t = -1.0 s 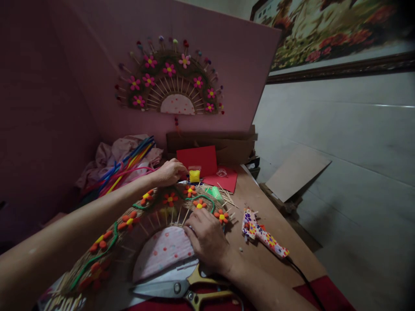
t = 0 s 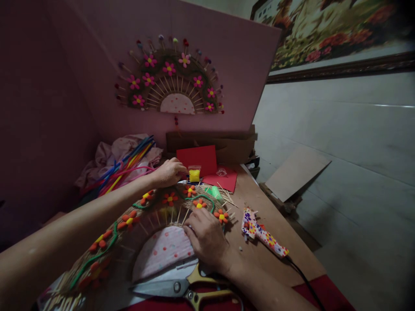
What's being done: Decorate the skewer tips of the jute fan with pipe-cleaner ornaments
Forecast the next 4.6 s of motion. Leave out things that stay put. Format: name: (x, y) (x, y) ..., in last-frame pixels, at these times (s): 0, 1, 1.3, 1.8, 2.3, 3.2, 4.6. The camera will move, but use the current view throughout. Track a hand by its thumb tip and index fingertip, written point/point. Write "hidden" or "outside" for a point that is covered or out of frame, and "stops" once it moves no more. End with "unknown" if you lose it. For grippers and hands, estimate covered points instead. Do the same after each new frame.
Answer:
left hand: (181, 174)/(189, 176) (175, 155)/(186, 155) (184, 161)/(183, 160) (200, 243)/(197, 258) (190, 239)/(187, 253) (194, 246)/(193, 258) (182, 237)/(181, 257)
right hand: (185, 227)/(186, 228) (189, 229)/(188, 229) (188, 227)/(188, 231) (199, 179)/(195, 176) (189, 177)/(193, 179) (183, 179)/(178, 179) unknown

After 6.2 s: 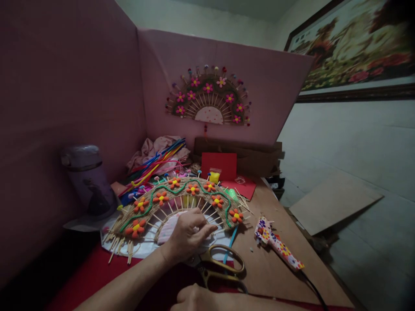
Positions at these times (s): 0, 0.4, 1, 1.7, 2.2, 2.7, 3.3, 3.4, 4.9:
red pipe cleaner: hidden hidden hidden hidden hidden (155, 155) (155, 147) (155, 145) (226, 188)
left hand: (212, 223)/(203, 235) (209, 222)/(208, 227) (178, 168)/(177, 173) (162, 158)/(159, 158) (158, 153)/(156, 154) (157, 158)/(157, 156) (151, 155)/(153, 153) (151, 152)/(153, 150) (207, 198)/(204, 203)

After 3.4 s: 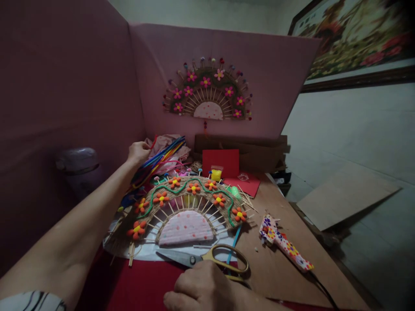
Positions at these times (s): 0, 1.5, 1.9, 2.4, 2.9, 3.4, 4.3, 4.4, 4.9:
red pipe cleaner: (153, 144) (226, 187) (225, 187) (236, 209) (247, 224) (245, 224) (243, 224) (242, 234) (243, 228)
left hand: (150, 152)/(152, 150) (206, 198)/(204, 204) (213, 214)/(212, 217) (205, 214)/(207, 219) (209, 215)/(211, 217) (207, 217)/(209, 224) (210, 214)/(209, 221) (209, 212)/(208, 219) (213, 210)/(216, 217)
right hand: (172, 307)/(170, 301) (217, 204)/(219, 208) (215, 206)/(217, 211) (209, 216)/(209, 220) (214, 214)/(213, 216) (213, 218)/(211, 219) (213, 218)/(210, 219) (212, 219)/(208, 220) (221, 210)/(218, 212)

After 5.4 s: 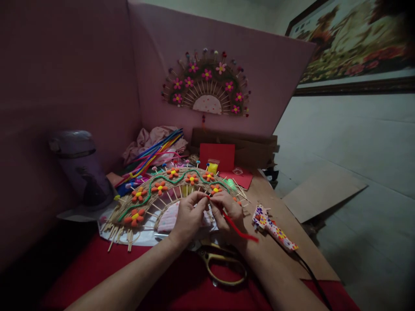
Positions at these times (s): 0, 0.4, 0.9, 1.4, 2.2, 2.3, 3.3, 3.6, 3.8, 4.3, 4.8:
red pipe cleaner: (233, 225) (236, 219) (240, 218) (241, 206) (244, 197) (244, 196) (225, 185) (268, 232) (282, 256) stops
left hand: (208, 198)/(210, 202) (208, 198)/(209, 202) (213, 199)/(207, 203) (214, 198)/(210, 202) (216, 200)/(209, 203) (217, 200)/(210, 204) (214, 201)/(211, 210) (221, 222)/(222, 227) (225, 232)/(226, 239) (223, 234)/(224, 241) (221, 232)/(224, 238)
right hand: (213, 205)/(209, 202) (214, 201)/(213, 203) (212, 202)/(212, 205) (213, 199)/(213, 202) (215, 197)/(217, 201) (216, 198)/(217, 201) (222, 195)/(216, 198) (214, 185)/(210, 185) (203, 182)/(203, 183) (201, 180)/(202, 181) (184, 180)/(185, 179)

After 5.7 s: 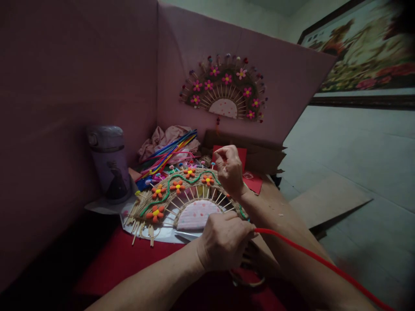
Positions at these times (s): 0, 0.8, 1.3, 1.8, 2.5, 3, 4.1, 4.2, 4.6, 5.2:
red pipe cleaner: (321, 260) (312, 259) (309, 261) (310, 261) (310, 261) (310, 261) (300, 259) (299, 260) (300, 259) (307, 263)
left hand: (253, 234)/(255, 238) (252, 238)/(258, 242) (254, 244)/(257, 245) (250, 245)/(260, 242) (250, 243)/(262, 239) (252, 242)/(257, 243) (254, 247)/(259, 248) (253, 248)/(259, 248) (253, 246)/(258, 249) (252, 245)/(264, 239)
right hand: (218, 154)/(216, 155) (179, 190)/(175, 191) (174, 191)/(173, 193) (170, 189)/(171, 191) (171, 191)/(170, 190) (190, 161)/(189, 163) (154, 200)/(149, 201) (153, 201)/(148, 202) (146, 199)/(147, 200) (242, 139)/(248, 136)

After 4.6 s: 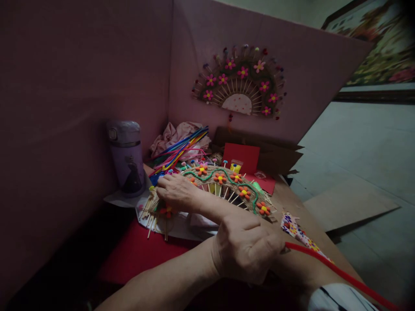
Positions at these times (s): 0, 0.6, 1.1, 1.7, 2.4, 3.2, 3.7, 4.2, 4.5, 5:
red pipe cleaner: (336, 270) (346, 275) (355, 284) (355, 283) (348, 284) (350, 287) (288, 180) (280, 180) (363, 310) (359, 298)
left hand: (278, 250)/(282, 253) (277, 249)/(291, 244) (284, 252)/(282, 252) (281, 252)/(284, 255) (285, 260)/(288, 261) (287, 261)/(292, 265) (248, 198)/(247, 203) (247, 198)/(247, 202) (287, 259)/(282, 263) (286, 254)/(283, 260)
right hand: (161, 194)/(161, 195) (265, 136)/(273, 133) (348, 154)/(373, 150) (240, 172)/(243, 184) (195, 197)/(188, 199) (233, 181)/(230, 183) (342, 211)/(362, 257) (328, 197)/(337, 217) (274, 197)/(274, 201) (264, 196)/(269, 204)

